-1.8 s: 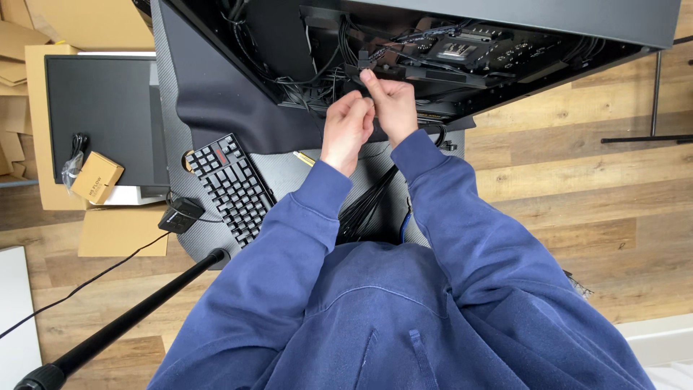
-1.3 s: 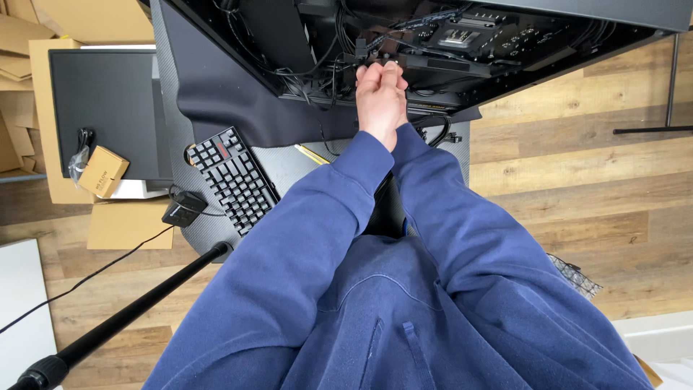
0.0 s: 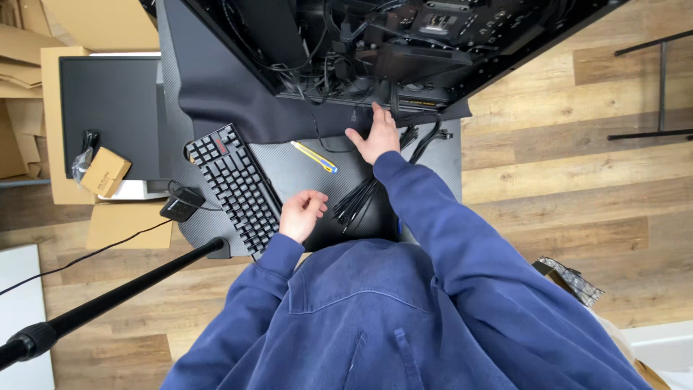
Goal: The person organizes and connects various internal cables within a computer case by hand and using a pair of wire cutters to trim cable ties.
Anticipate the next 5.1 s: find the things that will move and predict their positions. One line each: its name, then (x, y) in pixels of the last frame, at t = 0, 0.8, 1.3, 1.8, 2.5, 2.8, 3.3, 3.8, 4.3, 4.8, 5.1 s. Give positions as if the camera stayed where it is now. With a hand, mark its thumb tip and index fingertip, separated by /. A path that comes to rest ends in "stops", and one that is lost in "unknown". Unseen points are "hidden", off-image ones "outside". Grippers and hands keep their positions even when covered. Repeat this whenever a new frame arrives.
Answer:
thin black splitter cable with connectors: (356, 112) (375, 151) (372, 158) (369, 156) (368, 157) (371, 156) (370, 157) (373, 155) (374, 155) (377, 153) (390, 152)
thin black fan cable: (318, 136) (318, 136) (318, 136) (318, 136) (318, 136) (318, 136) (318, 136) (318, 136) (318, 136) (318, 136) (338, 155)
left hand: (319, 197)/(325, 199) (315, 172)/(317, 172) (341, 62)/(337, 79) (359, 57)/(342, 74) (351, 61)/(338, 76) (348, 62)/(335, 71) (356, 63)/(356, 69) (358, 63)/(357, 66) (353, 109)/(354, 105) (327, 99)/(325, 86) (332, 161)/(318, 150)
right hand: (351, 130)/(373, 105) (365, 172)/(361, 168) (369, 182)/(365, 177) (365, 185)/(361, 179) (367, 187)/(363, 181) (370, 187)/(365, 183) (371, 187)/(367, 183) (374, 187)/(370, 182) (373, 185)/(369, 179) (377, 179)/(374, 173) (391, 173)/(380, 173)

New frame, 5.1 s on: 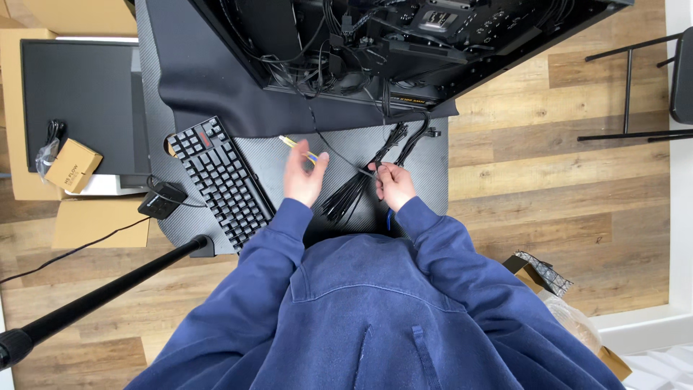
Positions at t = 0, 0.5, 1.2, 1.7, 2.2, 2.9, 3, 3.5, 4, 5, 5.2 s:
thin black splitter cable with connectors: (381, 146) (358, 152) (347, 157) (346, 165) (372, 152) (353, 146) (353, 146) (386, 142) (383, 150) (392, 132) (387, 136)
thin black fan cable: (330, 148) (326, 138) (323, 138) (319, 137) (303, 152) (293, 141) (297, 138) (306, 109) stops
left hand: (325, 154)/(310, 143) (351, 171)/(353, 167) (352, 185)/(348, 183) (354, 192)/(351, 184) (341, 197)/(342, 189) (348, 179)/(349, 175) (354, 183)/(355, 179) (326, 175)/(315, 166) (370, 153)/(377, 143) (361, 146)/(363, 137) (361, 136)/(339, 121)
right hand: (382, 167)/(371, 168) (353, 193)/(349, 193) (351, 176)/(351, 168) (343, 183)/(341, 169) (369, 165)/(365, 159) (392, 187)/(392, 177) (385, 176)/(390, 159) (391, 152)/(381, 149) (392, 139)/(386, 134) (387, 133)/(388, 131) (387, 132)/(387, 128)

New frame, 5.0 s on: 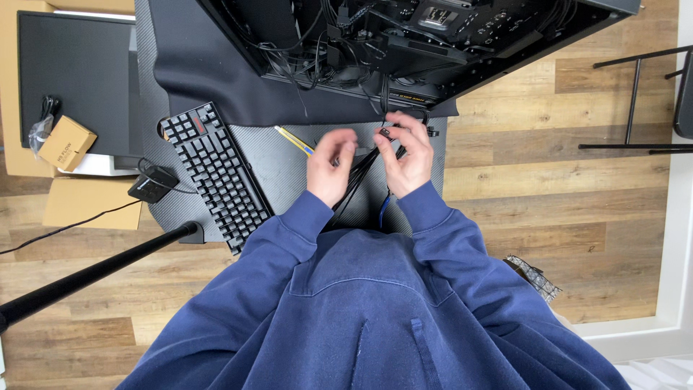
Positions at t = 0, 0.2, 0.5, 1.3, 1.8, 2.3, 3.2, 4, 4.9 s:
thin black splitter cable with connectors: (383, 132) (377, 136) (387, 124) (337, 108) (336, 112) (340, 109) (387, 100) (360, 68) (362, 68)
left hand: (352, 144)/(354, 135) (352, 134)/(332, 118) (374, 154)/(367, 117) (345, 109)/(344, 107) (344, 111)/(343, 108) (349, 110)/(348, 103) (334, 109)/(329, 94) (341, 86)/(333, 101) (359, 71)/(360, 86)
right hand: (378, 133)/(379, 131) (377, 133)/(378, 128) (383, 122)/(384, 115) (360, 69)/(353, 76) (360, 75)/(357, 73) (342, 110)/(333, 108) (384, 103)/(382, 102) (351, 66)/(359, 65) (373, 145)/(367, 143)

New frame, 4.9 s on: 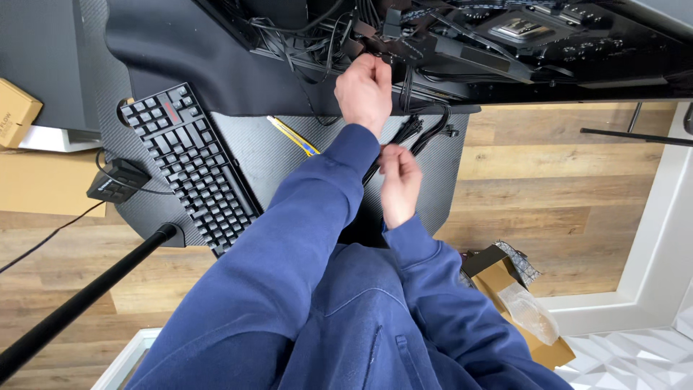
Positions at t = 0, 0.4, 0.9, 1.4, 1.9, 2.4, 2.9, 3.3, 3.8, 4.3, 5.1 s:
thin black splitter cable with connectors: (381, 56) (391, 56) (385, 73) (367, 85) (357, 106) (362, 113) hidden hidden hidden (384, 68) (367, 69)
thin black fan cable: (318, 117) (318, 117) (318, 117) (333, 84) (346, 78) (353, 97) (357, 95) (354, 102) (356, 84) (358, 87) (359, 76)
left hand: (378, 62)/(378, 80) (393, 94)/(392, 84) (309, 157)/(300, 146) (335, 100)/(339, 102) (348, 100)/(348, 108) (355, 83)/(370, 94) (355, 83)/(359, 93) (359, 110)/(355, 94) (364, 96)/(371, 90) (361, 98)/(360, 112) (363, 83)/(364, 85)
right hand: (388, 156)/(381, 153) (373, 170)/(368, 181) (370, 156)/(386, 136) (348, 100)/(345, 93) (362, 111)/(346, 83) (352, 123)/(361, 102) (352, 108)/(361, 75) (362, 81)/(361, 84) (359, 93)/(367, 94) (390, 78)/(401, 71) (365, 78)/(370, 67)

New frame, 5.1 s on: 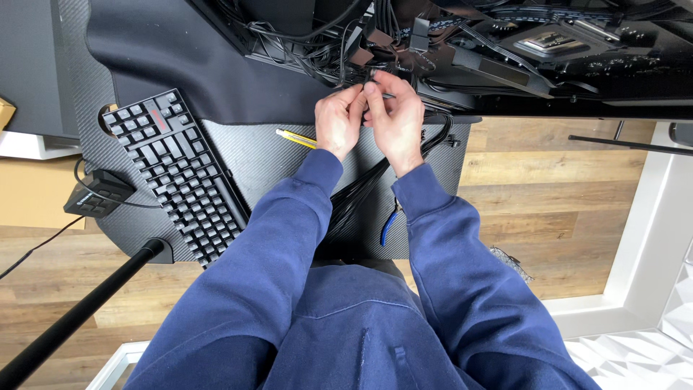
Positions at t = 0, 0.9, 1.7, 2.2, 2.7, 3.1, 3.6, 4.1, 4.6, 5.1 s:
thin black fan cable: (362, 82) (342, 82) (342, 82) (342, 83) (340, 87) (339, 89) (339, 91) (338, 92) (342, 85) (335, 91)
left hand: (366, 90)/(366, 92) (373, 85)/(378, 81) (371, 86)/(375, 81) (368, 84)/(374, 78) (369, 79)/(374, 75) (368, 76)/(372, 74) (368, 87)/(368, 80) (365, 83)/(367, 80) (365, 85)/(367, 74) (345, 128)/(347, 121)
right hand: (369, 85)/(374, 74) (374, 80)/(371, 75) (370, 78)/(371, 73) (367, 75)/(369, 75) (369, 72)/(369, 73) (369, 70)/(373, 68) (367, 72)/(370, 71) (369, 77)/(373, 73) stops

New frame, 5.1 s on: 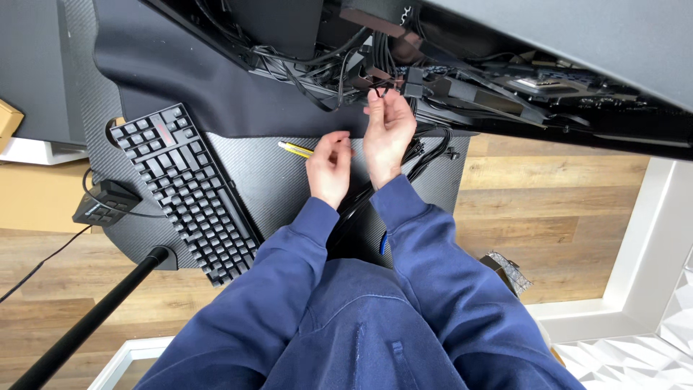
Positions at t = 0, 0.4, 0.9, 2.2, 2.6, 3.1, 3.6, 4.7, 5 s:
bundle of black case cables: (312, 74) (312, 74) (325, 77) (319, 76) (318, 91) (317, 100) (319, 90) (314, 92) (314, 86)
left hand: (346, 142)/(348, 135) (353, 127)/(349, 115) (367, 96)/(361, 86) (340, 119)/(341, 121) (345, 122)/(342, 109) (296, 146)/(292, 128) (281, 93)/(296, 70) (296, 106)/(297, 58) (290, 105)/(296, 60)
right hand: (374, 93)/(374, 91) (385, 160)/(381, 162) (413, 226)/(397, 231) (431, 234)/(417, 239) (425, 230)/(413, 234) (433, 233)/(425, 233) (309, 116)/(332, 90) (320, 80)/(321, 69) (323, 77)/(322, 69)

